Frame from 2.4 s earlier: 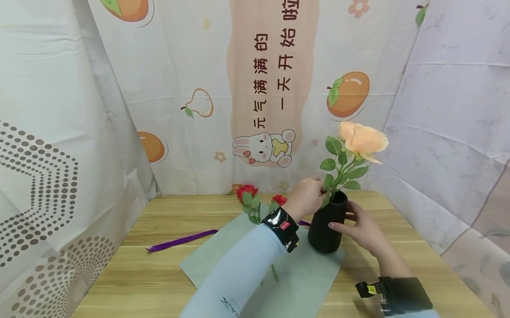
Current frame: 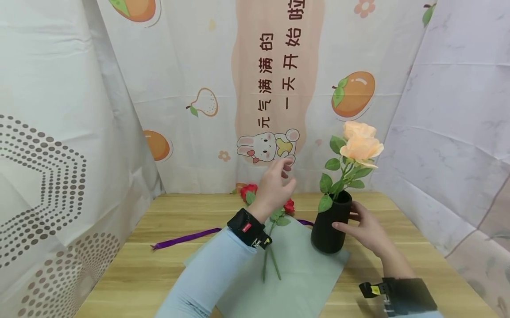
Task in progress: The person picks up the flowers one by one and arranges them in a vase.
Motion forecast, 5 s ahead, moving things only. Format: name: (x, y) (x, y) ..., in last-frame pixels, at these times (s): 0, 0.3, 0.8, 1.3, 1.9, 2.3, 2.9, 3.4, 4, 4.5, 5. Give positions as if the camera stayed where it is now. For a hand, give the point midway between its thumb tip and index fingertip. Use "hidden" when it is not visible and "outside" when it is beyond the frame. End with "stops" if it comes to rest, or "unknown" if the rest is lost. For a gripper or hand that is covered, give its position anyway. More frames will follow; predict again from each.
red rose: (251, 199) (251, 199) (251, 199) (251, 199) (251, 199) (251, 199) (251, 199) (258, 215) stops
left hand: (298, 170) (293, 174) (279, 185) (268, 193) (260, 203) (257, 208) (262, 214) (264, 217) (265, 224) stops

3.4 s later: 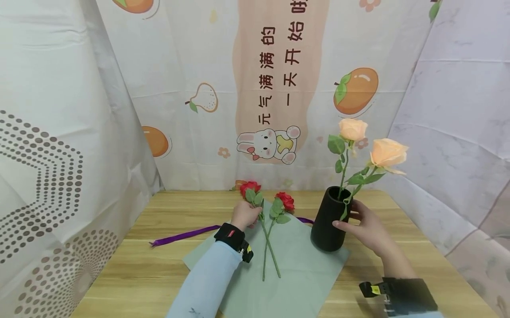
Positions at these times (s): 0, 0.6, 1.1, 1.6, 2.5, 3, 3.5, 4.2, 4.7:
red rose: (261, 216) (261, 215) (261, 215) (261, 214) (258, 214) (257, 210) (257, 208) (263, 204) (267, 200)
left hand: (264, 215) (265, 222) (266, 222) (266, 223) (263, 219) (262, 216) (264, 216) (267, 210) (272, 207)

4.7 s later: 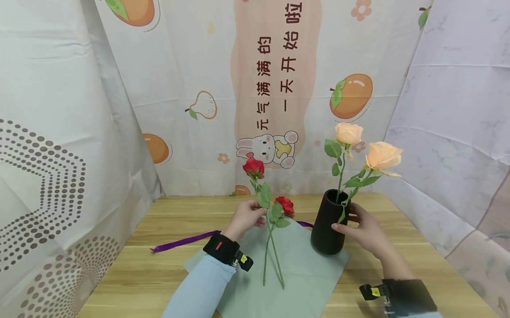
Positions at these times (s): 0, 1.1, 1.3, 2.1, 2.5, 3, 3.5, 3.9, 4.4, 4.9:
red rose: (265, 204) (265, 194) (265, 188) (259, 177) (255, 171) (254, 166) (253, 159) (253, 155) (254, 150) (257, 147)
left hand: (272, 211) (271, 199) (271, 194) (266, 178) (262, 172) (260, 165) (261, 159) (262, 154) (264, 149) (266, 147)

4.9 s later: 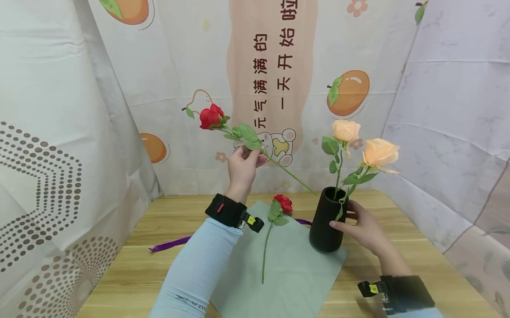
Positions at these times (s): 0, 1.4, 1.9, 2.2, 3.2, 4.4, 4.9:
red rose: (254, 146) (267, 143) (275, 147) (279, 148) (296, 154) (315, 164) (318, 167)
left hand: (264, 145) (280, 145) (288, 148) (292, 149) (308, 158) (326, 172) (329, 175)

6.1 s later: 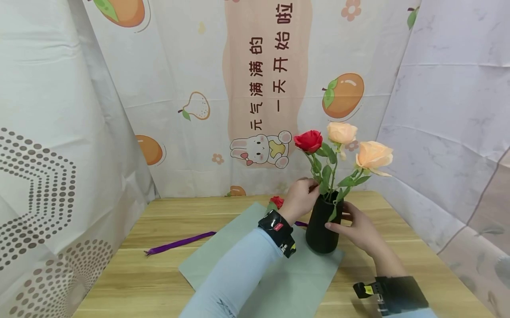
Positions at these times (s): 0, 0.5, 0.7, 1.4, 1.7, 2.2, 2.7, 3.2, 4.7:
left hand: (327, 188) (329, 186) (329, 186) (324, 189) (316, 187) (294, 185) (281, 191) (271, 197) (269, 228)

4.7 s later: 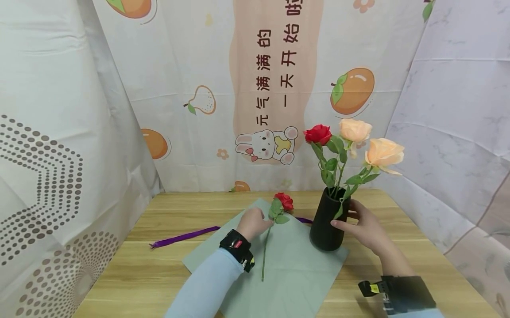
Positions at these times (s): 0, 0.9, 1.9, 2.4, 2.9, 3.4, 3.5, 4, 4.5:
red rose: (273, 221) (273, 221) (272, 221) (272, 221) (272, 220) (271, 219) (271, 218) (272, 216) (273, 209)

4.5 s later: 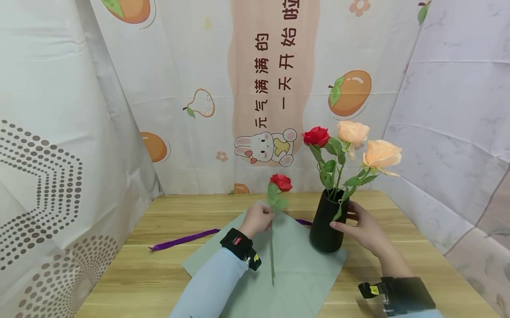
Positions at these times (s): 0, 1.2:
red rose: (273, 211) (272, 194)
left hand: (278, 220) (278, 199)

